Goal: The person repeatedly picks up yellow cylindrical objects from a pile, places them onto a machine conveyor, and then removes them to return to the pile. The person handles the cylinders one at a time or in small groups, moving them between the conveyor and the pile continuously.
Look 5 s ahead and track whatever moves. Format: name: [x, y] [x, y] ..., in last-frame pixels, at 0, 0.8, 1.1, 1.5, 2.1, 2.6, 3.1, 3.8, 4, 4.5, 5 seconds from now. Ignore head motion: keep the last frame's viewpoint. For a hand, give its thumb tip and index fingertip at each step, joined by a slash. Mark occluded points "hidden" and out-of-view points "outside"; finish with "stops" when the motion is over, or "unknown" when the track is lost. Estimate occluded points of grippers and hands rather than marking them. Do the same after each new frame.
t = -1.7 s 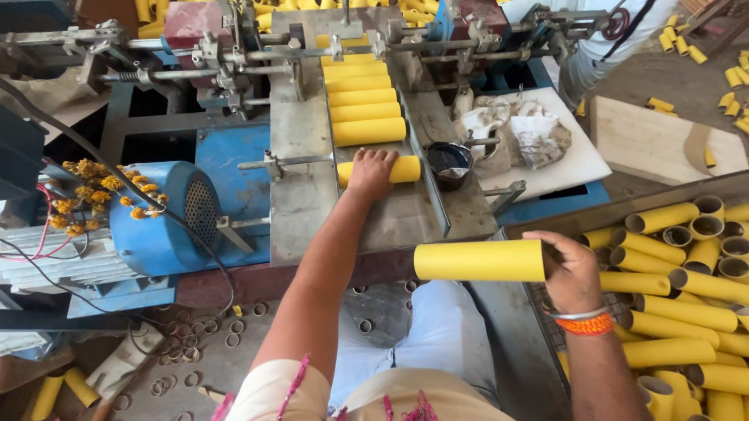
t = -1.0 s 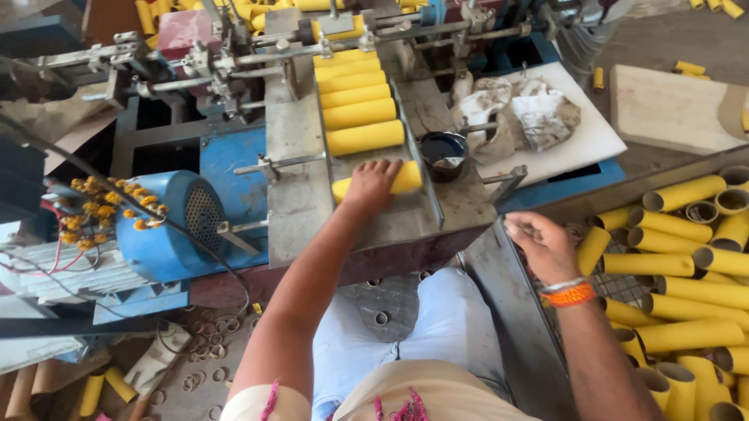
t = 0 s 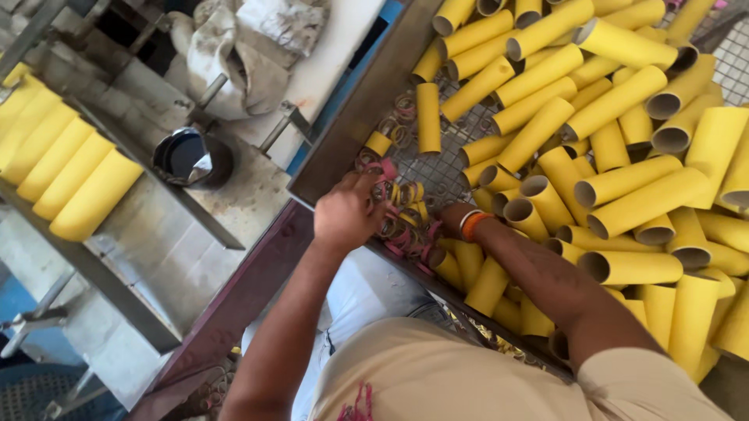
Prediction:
yellow cardboard tube: hidden hidden hidden [507, 181] [449, 146] [75, 194] [96, 152] [51, 142] stops
yellow cardboard tube: hidden [534, 226] [534, 226] [518, 216] [443, 190] [79, 246] [99, 180] [73, 159] stops
yellow cardboard tube: hidden hidden hidden [551, 170] [495, 166] [322, 98] [275, 127] [148, 183] [74, 172] stops
yellow cardboard tube: hidden [581, 249] [581, 249] [565, 246] [515, 230] [286, 202] [251, 206] [151, 219] [106, 193] stops
yellow cardboard tube: hidden hidden hidden hidden hidden hidden hidden hidden hidden [447, 234] [425, 234]
left hand: [385, 204]/[376, 177] [421, 222]/[420, 199] [502, 220]/[495, 209] [509, 198]/[508, 190] [418, 168]/[429, 158] [29, 280]/[21, 265] [51, 217]/[50, 200] [42, 268]/[17, 253] [163, 225]/[149, 204] [419, 215]/[429, 198] [453, 264]/[452, 247]
right hand: [442, 231]/[438, 215] [530, 190]/[511, 171] [535, 200]/[532, 199] [529, 190]/[521, 186] [507, 163]/[491, 148] [308, 132]/[293, 88] [223, 160]/[203, 118] [148, 158]/[141, 149] [318, 168]/[315, 158] [497, 193]/[497, 179] [467, 182]/[469, 176]

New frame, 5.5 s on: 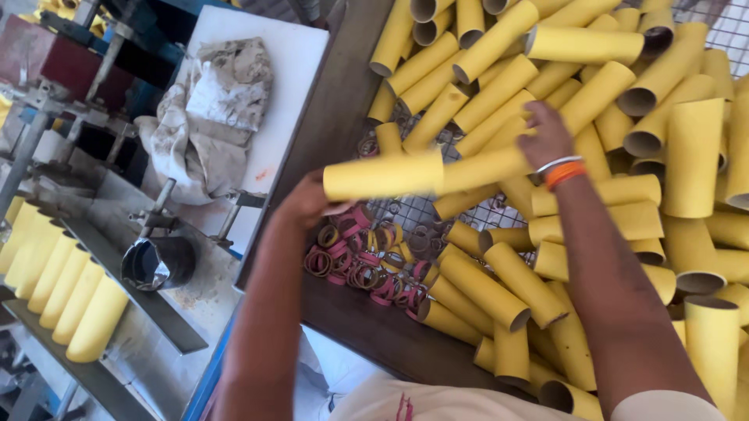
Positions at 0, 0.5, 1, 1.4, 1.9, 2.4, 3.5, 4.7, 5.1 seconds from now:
yellow cardboard tube: hidden hidden hidden [284, 181] [53, 333] [90, 290] [38, 292] stops
yellow cardboard tube: [384, 177] [384, 155] [373, 158] [293, 210] [68, 353] [99, 315] [51, 306] stops
yellow cardboard tube: [482, 170] [461, 176] [422, 193] [420, 193] [239, 182] [173, 288] [134, 311] [63, 315] [63, 315]
yellow cardboard tube: hidden [470, 204] [433, 221] [423, 221] [267, 228] [199, 330] [151, 330] [70, 335] [70, 335]
yellow cardboard tube: hidden hidden hidden hidden hidden hidden hidden [433, 80] [400, 84]
left hand: [349, 186]/[353, 179] [384, 181]/[384, 181] [339, 172]/[333, 162] [206, 254]/[202, 244] outside [41, 388]/[32, 383] [141, 387]/[95, 371] [401, 292]/[416, 256] [432, 291]/[443, 272]
right hand: [522, 138]/[527, 110] [494, 160]/[496, 146] [442, 186]/[446, 169] [432, 182]/[432, 181] [254, 207]/[242, 194] [136, 327]/[121, 314] [184, 298]/[173, 285] [391, 104]/[387, 89] [413, 88]/[415, 84]

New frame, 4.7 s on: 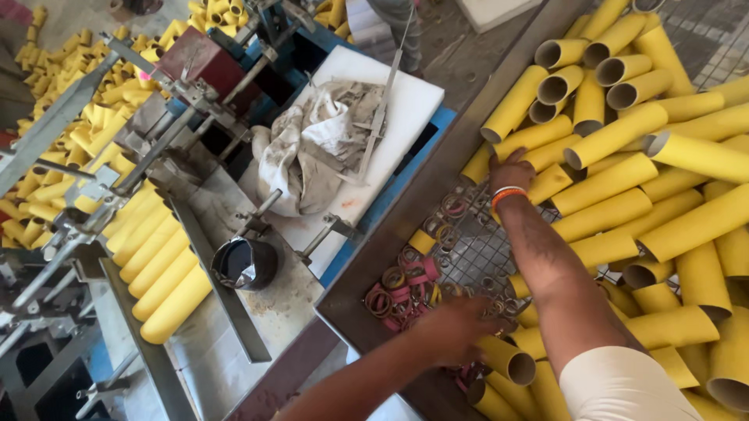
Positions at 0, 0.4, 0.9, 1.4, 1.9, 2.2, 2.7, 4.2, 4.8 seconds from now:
yellow cardboard tube: [548, 156] [513, 151] [472, 216] [416, 240] [160, 322] [182, 301] [144, 286] stops
yellow cardboard tube: [536, 191] [530, 198] [474, 248] [413, 304] [179, 344] [201, 317] [155, 306] stops
yellow cardboard tube: hidden hidden hidden hidden hidden hidden hidden [455, 285] [117, 375]
yellow cardboard tube: hidden hidden hidden hidden hidden hidden outside [461, 339] outside
yellow cardboard tube: hidden hidden hidden hidden hidden hidden hidden [540, 272] [471, 223]
yellow cardboard tube: hidden hidden hidden hidden hidden hidden hidden [546, 304] [480, 260]
left hand: [481, 362]/[507, 329] [506, 370]/[521, 353] [485, 330]/[493, 312] [377, 373]/[351, 344] [191, 370]/[150, 340] [203, 347]/[169, 320] [357, 334]/[345, 314] [423, 306]/[436, 298] outside
right hand: [497, 168]/[496, 153] [529, 159]/[531, 156] [519, 227]/[509, 215] [472, 266]/[463, 253] [181, 312]/[164, 310] [224, 305]/[217, 294] [601, 349]/[606, 328] [584, 280]/[594, 259] [522, 235]/[526, 222]

